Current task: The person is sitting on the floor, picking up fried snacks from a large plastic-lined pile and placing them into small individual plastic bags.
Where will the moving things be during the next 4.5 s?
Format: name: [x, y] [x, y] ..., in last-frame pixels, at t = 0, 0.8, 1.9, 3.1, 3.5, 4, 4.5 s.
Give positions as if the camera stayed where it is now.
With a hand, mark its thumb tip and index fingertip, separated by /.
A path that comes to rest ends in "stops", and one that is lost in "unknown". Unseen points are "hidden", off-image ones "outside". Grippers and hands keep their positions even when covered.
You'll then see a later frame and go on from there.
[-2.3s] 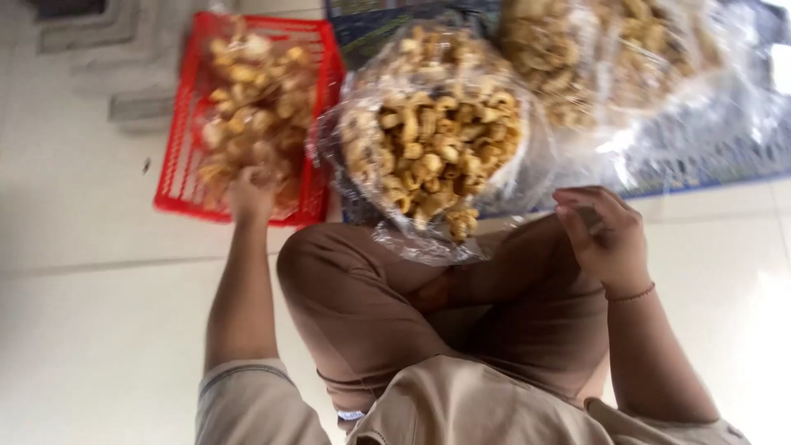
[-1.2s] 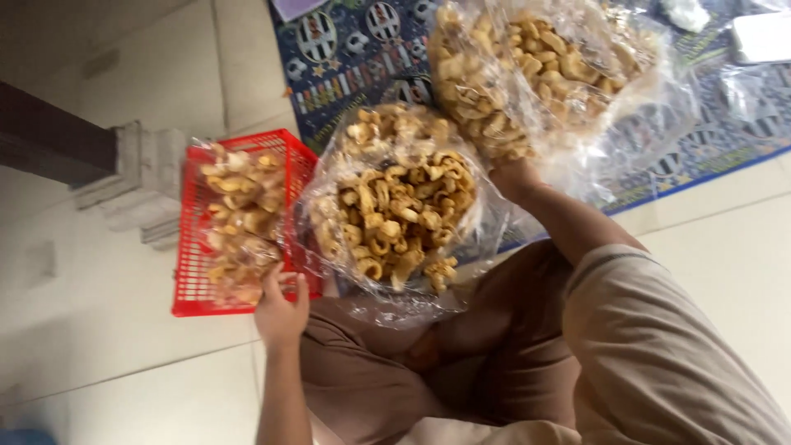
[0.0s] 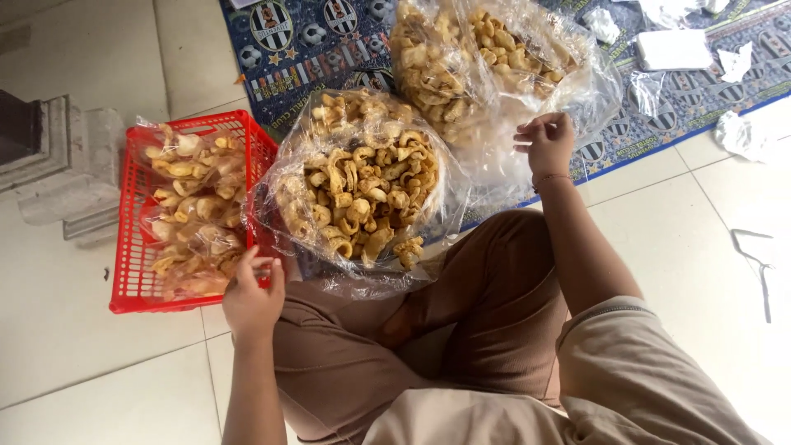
small clear plastic bag: [509, 146] [410, 237] [362, 223] [389, 267] [395, 291] stops
left hand: [273, 260]/[255, 246] [384, 227]/[381, 217] [338, 269]/[328, 251] [385, 303]/[383, 278] [388, 309]/[391, 296] [393, 318]/[395, 310] [398, 312]/[391, 313]
right hand: [541, 121]/[540, 120] [429, 208]/[436, 210] [493, 122]/[532, 88] [400, 285]/[391, 267] [404, 306]/[398, 292] [402, 327]/[393, 305] [409, 305]/[404, 298]

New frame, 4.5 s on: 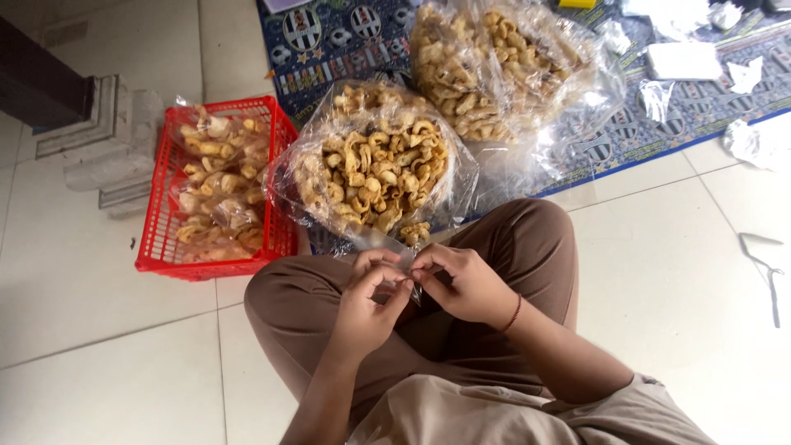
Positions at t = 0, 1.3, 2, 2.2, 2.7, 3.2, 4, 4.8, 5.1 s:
small clear plastic bag: [403, 260] [422, 248] [428, 244] [405, 261] [396, 265] [374, 252] [353, 156] [351, 174] [348, 176]
left hand: [409, 281]/[403, 282] [441, 287]/[436, 275] [441, 298]/[422, 271] [385, 244]/[387, 234] [360, 242]/[354, 221] [374, 239]/[330, 216] [336, 155]/[338, 151] [330, 167]/[326, 169] [327, 167]/[328, 174]
right hand: [419, 276]/[415, 268] [444, 270]/[416, 241] [433, 277]/[423, 232] [419, 315]/[402, 264] [407, 321]/[391, 274] [380, 308]/[376, 243] [358, 163]/[341, 139] [377, 176]/[356, 166] [384, 180]/[365, 167]

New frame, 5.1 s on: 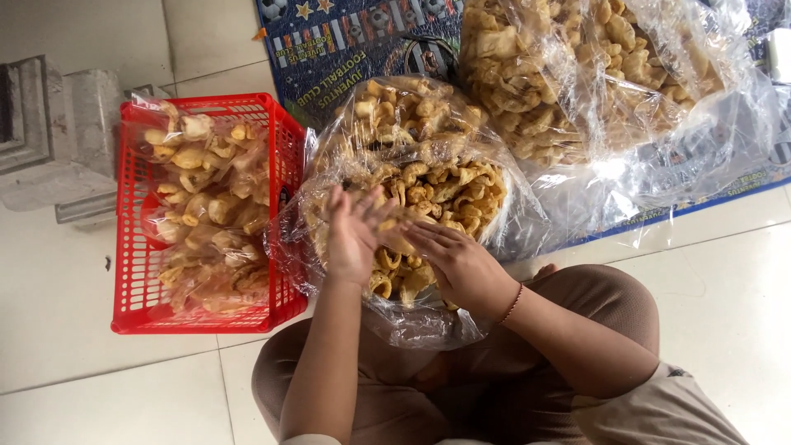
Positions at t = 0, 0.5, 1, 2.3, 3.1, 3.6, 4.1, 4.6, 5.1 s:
small clear plastic bag: [373, 220] [394, 225] [398, 227] [361, 215] [363, 214] [380, 219] [384, 220] [381, 219] [375, 206]
pale curled fried snack: hidden hidden hidden hidden [456, 250] [429, 231] [399, 220] [380, 208] [388, 201]
left hand: [341, 195]/[340, 185] [397, 215]/[364, 187] [415, 222]/[391, 184] [316, 198]/[325, 178] [323, 200]/[335, 182] [348, 201]/[343, 179] [378, 206]/[359, 176] [382, 214]/[362, 171] [365, 204]/[369, 180]
right hand: [429, 253]/[402, 230] [399, 303]/[398, 226] [402, 306]/[402, 246] [455, 306]/[452, 282] [452, 267]/[433, 248] [441, 237]/[432, 206] [420, 263]/[412, 217] [409, 285]/[399, 234] [437, 263]/[417, 217]

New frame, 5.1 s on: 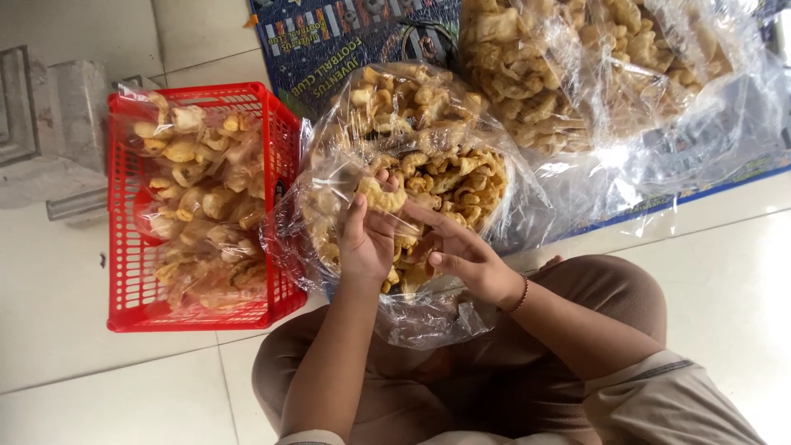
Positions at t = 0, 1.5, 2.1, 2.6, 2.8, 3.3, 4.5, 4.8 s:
small clear plastic bag: [368, 200] [382, 206] [381, 204] [378, 207] [385, 210] [395, 214] [348, 196] [368, 202]
pale curled fried snack: [381, 195] [377, 195] [366, 189] [366, 199] [372, 199] [368, 204] [325, 198] [340, 195]
long golden fried snack: hidden hidden hidden hidden hidden hidden [432, 196] [407, 204]
left hand: [358, 198]/[361, 173] [382, 204]/[378, 175] [381, 201]/[380, 184] [387, 197]/[380, 183] [405, 210]/[384, 188] [377, 200]/[355, 168] [299, 190]/[300, 174] [322, 190]/[322, 172]
right hand: [431, 257]/[411, 211] [436, 256]/[409, 220] [413, 284]/[404, 207] [412, 281]/[400, 217] [413, 273]/[403, 204] [438, 238]/[409, 216] [457, 210]/[455, 189] [431, 226]/[425, 222]

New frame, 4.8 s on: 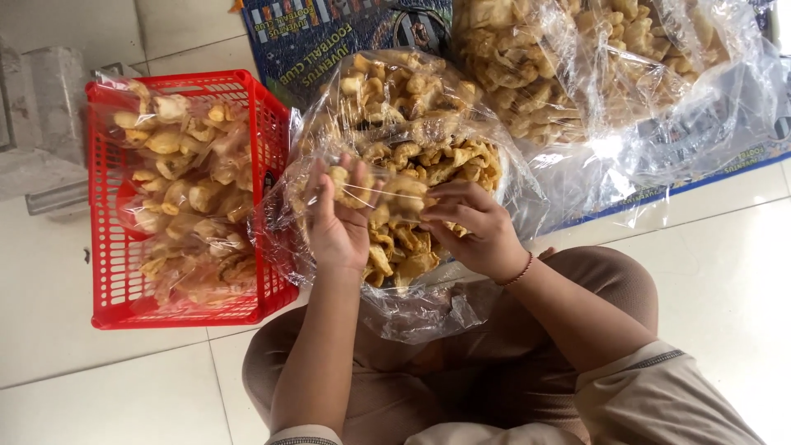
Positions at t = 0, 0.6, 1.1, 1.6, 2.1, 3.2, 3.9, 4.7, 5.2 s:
small clear plastic bag: [365, 190] [362, 196] [359, 206] [365, 195] [379, 194] [404, 197] [227, 204] [197, 213] hidden
pale curled fried snack: [336, 183] [326, 184] [321, 191] [336, 186] [348, 186] [376, 188] hidden hidden hidden
long golden fried snack: [405, 193] [383, 195] [366, 206] [385, 181] [377, 183] [417, 200] hidden hidden hidden
left hand: [317, 178]/[317, 160] [336, 179]/[341, 160] [328, 180]/[328, 186] [365, 189]/[362, 180] [390, 192]/[381, 182] [394, 171]/[403, 187] [264, 199]/[234, 200] [249, 207]/[211, 200] [428, 296]/[439, 253]
right hand: [430, 216]/[424, 211] [417, 237]/[406, 223] [390, 279]/[374, 245] [415, 247]/[401, 196] [403, 264]/[397, 199] [419, 206]/[417, 166] [497, 179]/[488, 168] [501, 171]/[504, 171] [488, 166]/[496, 153]

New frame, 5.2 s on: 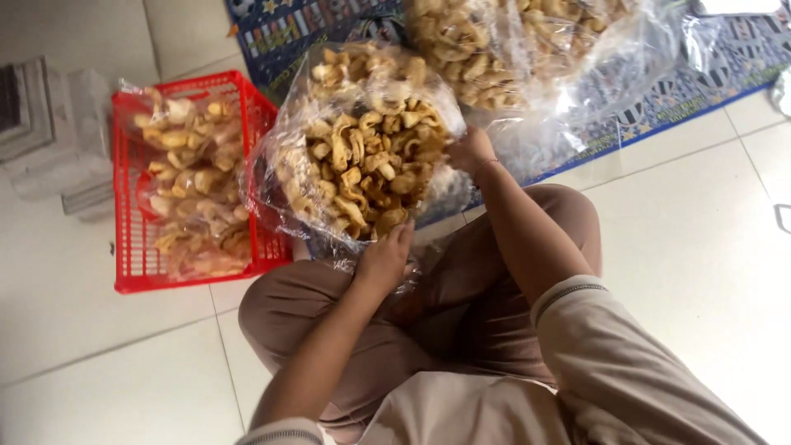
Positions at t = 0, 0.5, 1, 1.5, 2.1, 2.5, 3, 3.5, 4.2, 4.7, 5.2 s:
small clear plastic bag: hidden hidden hidden [511, 133] [511, 101] [388, 158] [394, 182] [495, 123] [384, 110] [351, 103] [351, 105]
left hand: [405, 268]/[410, 224] [352, 218]/[350, 219] [378, 226]/[363, 197] [374, 223]/[357, 195] [370, 215]/[352, 193] [374, 185]/[380, 185] [384, 174]/[399, 165] [484, 120]/[480, 120] [348, 120]/[346, 120] [347, 145]/[348, 141] [358, 160]/[350, 151]
right hand: [447, 147]/[454, 136] [489, 105]/[489, 107] [464, 179]/[472, 147] [480, 141]/[482, 141] [516, 109]/[532, 88] [402, 221]/[393, 196] [443, 186]/[447, 169] [583, 142]/[583, 147] [414, 107]/[426, 88] [339, 133]/[334, 112] [342, 142]/[336, 128]

